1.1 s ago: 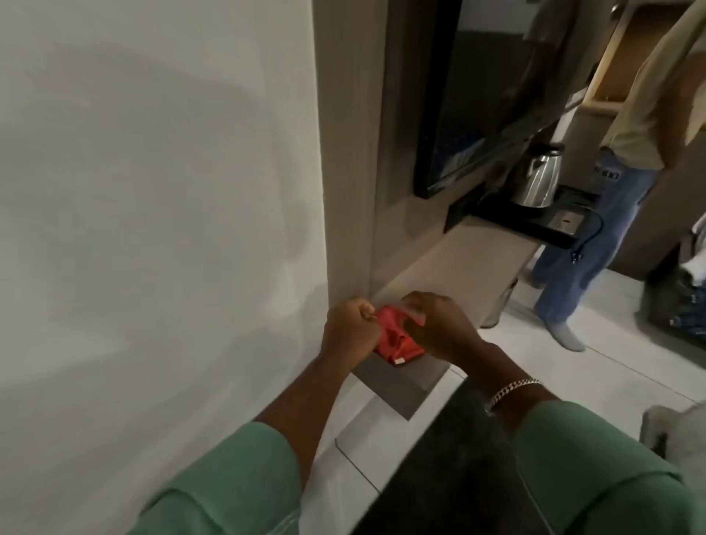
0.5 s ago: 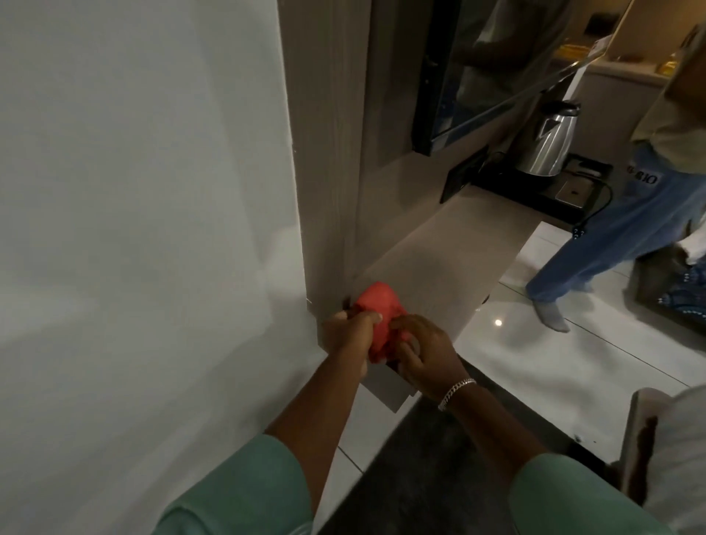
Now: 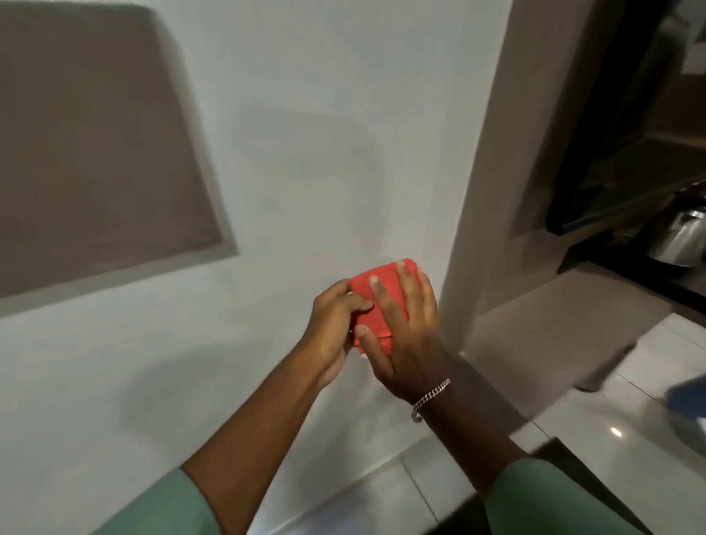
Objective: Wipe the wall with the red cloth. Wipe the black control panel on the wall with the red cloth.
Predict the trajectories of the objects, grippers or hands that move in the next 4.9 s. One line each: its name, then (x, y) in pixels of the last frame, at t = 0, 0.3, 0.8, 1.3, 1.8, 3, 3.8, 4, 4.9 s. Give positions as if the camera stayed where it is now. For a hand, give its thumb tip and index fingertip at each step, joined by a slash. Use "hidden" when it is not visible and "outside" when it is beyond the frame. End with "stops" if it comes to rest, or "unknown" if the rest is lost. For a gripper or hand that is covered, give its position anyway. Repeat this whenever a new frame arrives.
red cloth: (383, 306) (61, 280) outside outside outside outside outside outside outside
left hand: (360, 307)/(373, 292) outside/(56, 287) outside outside outside outside outside outside outside
right hand: (352, 319)/(366, 273) (48, 318)/(43, 229) outside outside outside outside outside outside outside

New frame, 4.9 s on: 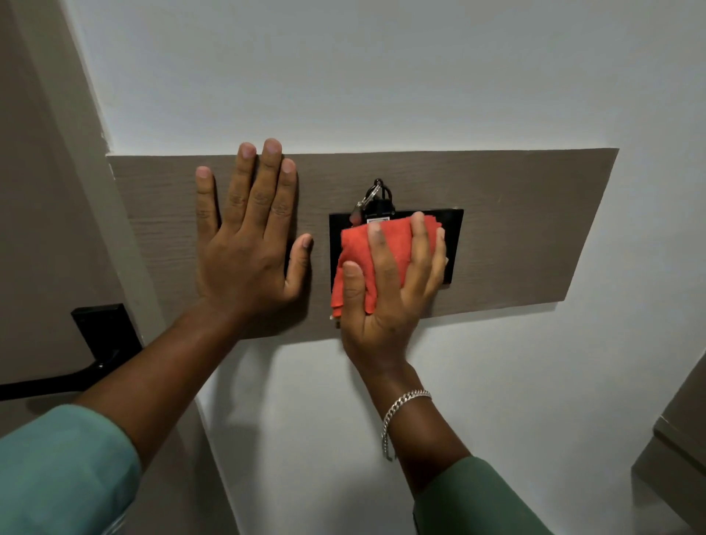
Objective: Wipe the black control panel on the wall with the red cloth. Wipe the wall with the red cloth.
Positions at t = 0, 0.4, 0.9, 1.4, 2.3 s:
red cloth: (383, 264) (382, 271) (389, 275) (417, 283) outside
left hand: (304, 225)/(280, 156) (305, 226)/(278, 156) (304, 229)/(278, 157) (316, 260)/(296, 237) outside
right hand: (358, 257)/(377, 225) (348, 274)/(367, 237) (364, 279)/(383, 240) (397, 289)/(426, 244) outside

